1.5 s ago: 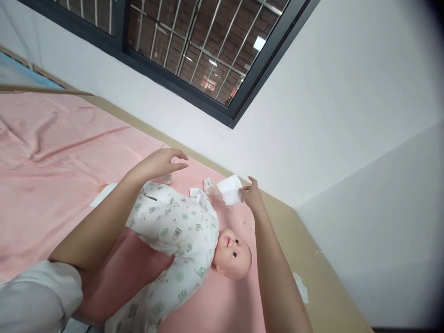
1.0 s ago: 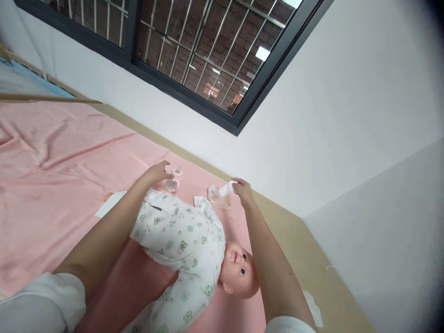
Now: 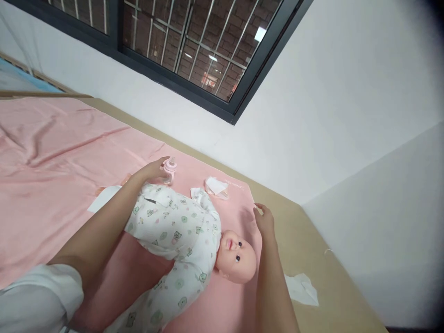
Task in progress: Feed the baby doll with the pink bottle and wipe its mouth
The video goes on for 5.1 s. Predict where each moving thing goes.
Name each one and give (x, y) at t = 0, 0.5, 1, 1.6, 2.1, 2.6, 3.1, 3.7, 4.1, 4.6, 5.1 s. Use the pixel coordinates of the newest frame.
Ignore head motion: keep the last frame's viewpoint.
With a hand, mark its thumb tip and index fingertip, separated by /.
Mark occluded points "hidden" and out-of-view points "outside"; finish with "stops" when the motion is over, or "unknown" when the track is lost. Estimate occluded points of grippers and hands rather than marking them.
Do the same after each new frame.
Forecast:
pink baby bottle with handles: (168, 170) (169, 170) (169, 172) (169, 170) (198, 176) (219, 205) (219, 204) (217, 205) (215, 203) (223, 200) (260, 216)
clear bottle cap: (256, 211) (252, 226) (252, 227) (253, 227) (266, 209) (242, 205) (240, 204) (238, 205) (235, 204) (243, 202) (274, 215)
left hand: (169, 176)/(169, 157) (169, 176)/(169, 158) (170, 176)/(171, 164) (171, 174)/(171, 161) (195, 183)/(202, 164) (215, 216)/(230, 190) (214, 216)/(229, 193) (213, 216)/(231, 197) (212, 215)/(227, 196) (220, 212)/(231, 190) (216, 235)/(229, 226)
right hand: (256, 207)/(255, 203) (246, 224)/(264, 221) (249, 227)/(262, 222) (249, 227)/(262, 223) (260, 208)/(270, 204) (234, 212)/(245, 192) (241, 210)/(242, 190) (237, 211)/(240, 191) (234, 210)/(238, 191) (242, 208)/(247, 191) (267, 215)/(276, 206)

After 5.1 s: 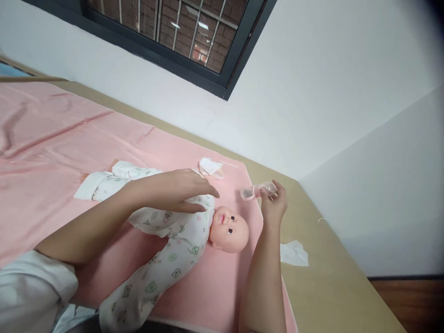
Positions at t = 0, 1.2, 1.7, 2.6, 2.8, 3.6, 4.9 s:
left hand: (203, 208)/(218, 199) outside/(199, 321) (156, 291)/(185, 317) (153, 274)/(163, 310) (147, 275)/(162, 309) (150, 276)/(168, 308) (154, 272)/(171, 301)
right hand: (262, 189)/(271, 180) (264, 202)/(281, 201) (255, 211)/(254, 206) stops

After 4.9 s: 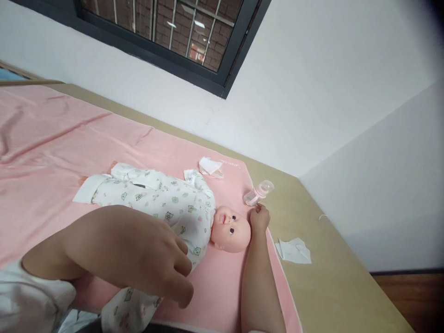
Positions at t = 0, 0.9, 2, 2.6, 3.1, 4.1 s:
pink baby bottle with handles: (256, 194) (255, 195) (260, 178) (207, 187) (205, 187) (204, 189)
clear bottle cap: (268, 187) (266, 187) (285, 180) (231, 184) (227, 183) (224, 185)
left hand: (156, 276)/(173, 305) (154, 273)/(171, 296) (198, 206)/(212, 202) (206, 198)/(223, 172) (195, 196)/(219, 181) (192, 196)/(215, 182)
right hand: (256, 210)/(257, 204) (258, 192)/(269, 182) (267, 179)/(288, 170) (213, 192)/(233, 170) (218, 187)/(227, 169) (218, 188)/(225, 171)

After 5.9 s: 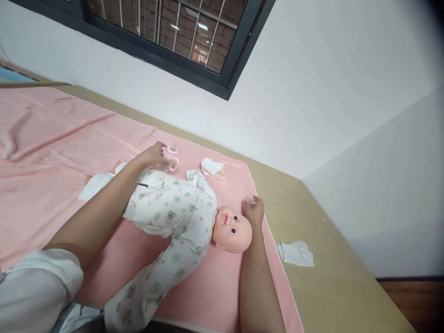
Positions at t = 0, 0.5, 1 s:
left hand: (170, 165)/(166, 148) (164, 160)/(157, 148) (165, 160)/(157, 150)

